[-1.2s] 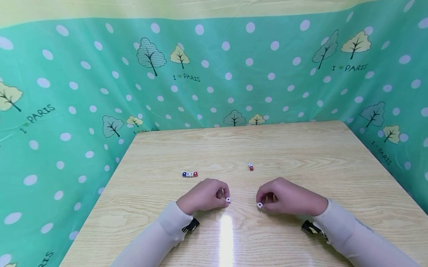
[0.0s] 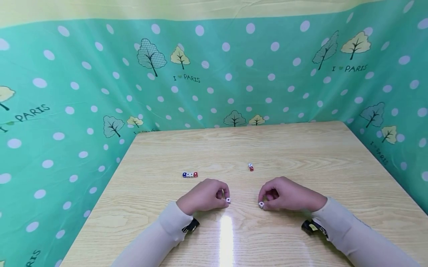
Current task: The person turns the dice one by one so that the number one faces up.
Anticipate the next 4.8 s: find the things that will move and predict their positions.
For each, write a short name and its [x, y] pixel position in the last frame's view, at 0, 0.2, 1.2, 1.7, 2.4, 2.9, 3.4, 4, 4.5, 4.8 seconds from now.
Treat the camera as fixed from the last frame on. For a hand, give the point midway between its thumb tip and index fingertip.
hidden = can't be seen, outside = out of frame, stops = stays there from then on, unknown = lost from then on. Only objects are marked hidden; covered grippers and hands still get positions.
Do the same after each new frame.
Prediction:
small white die: [228, 200] [228, 200] [228, 200] [228, 201] [219, 190] [209, 177] [203, 172] [199, 171] stops
small white die: [261, 204] [261, 205] [260, 205] [259, 206] [251, 206] [246, 204] [243, 206] [240, 207] [237, 207] [235, 207]
right hand: [260, 208] [260, 208] [261, 209] [259, 210] [251, 208] [246, 208] [243, 209] [239, 210] [237, 210] [235, 211]

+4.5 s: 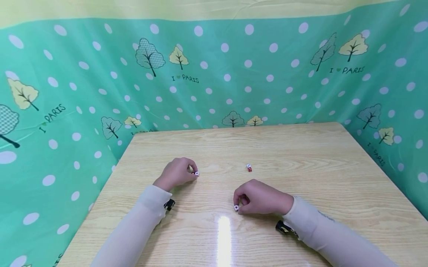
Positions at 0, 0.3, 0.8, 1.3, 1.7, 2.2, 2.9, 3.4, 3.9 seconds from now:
small white die: [236, 208] [234, 208] [232, 208] [233, 209] [233, 209] [232, 209] [228, 209] [223, 211] [223, 210]
left hand: [194, 177] [193, 177] [196, 174] [213, 189] [226, 205] [230, 213] [225, 214] [221, 215] [220, 214]
right hand: [236, 211] [234, 212] [232, 212] [237, 206] [240, 206] [248, 201] [251, 188] [250, 175] [248, 172]

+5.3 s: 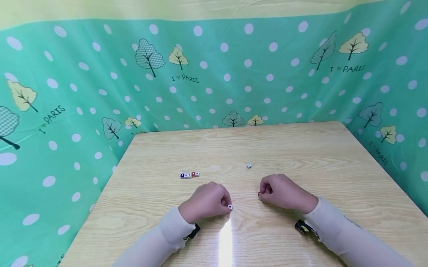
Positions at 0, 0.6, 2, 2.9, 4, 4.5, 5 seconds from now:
small red die: [259, 194] [259, 199] [256, 208] stops
right hand: [259, 198] [259, 203] [255, 212] stops

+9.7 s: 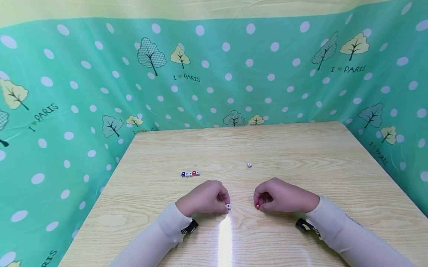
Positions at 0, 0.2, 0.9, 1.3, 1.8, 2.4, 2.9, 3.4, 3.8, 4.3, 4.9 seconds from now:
small white die: [228, 207] [228, 207] [229, 207] [228, 204] [223, 197] [218, 188] [212, 182] [209, 176] [206, 175] [204, 173] [202, 173]
small red die: [257, 206] [258, 206] [258, 206] [256, 206] [251, 206] [243, 207] [237, 207] [234, 208] [232, 209] stops
left hand: [223, 211] [224, 211] [224, 211] [224, 208] [221, 201] [215, 192] [210, 185] [206, 179] [203, 177] [200, 176] [199, 175]
right hand: [258, 208] [258, 208] [259, 207] [257, 207] [251, 207] [243, 208] [237, 209] [233, 211] [231, 212] stops

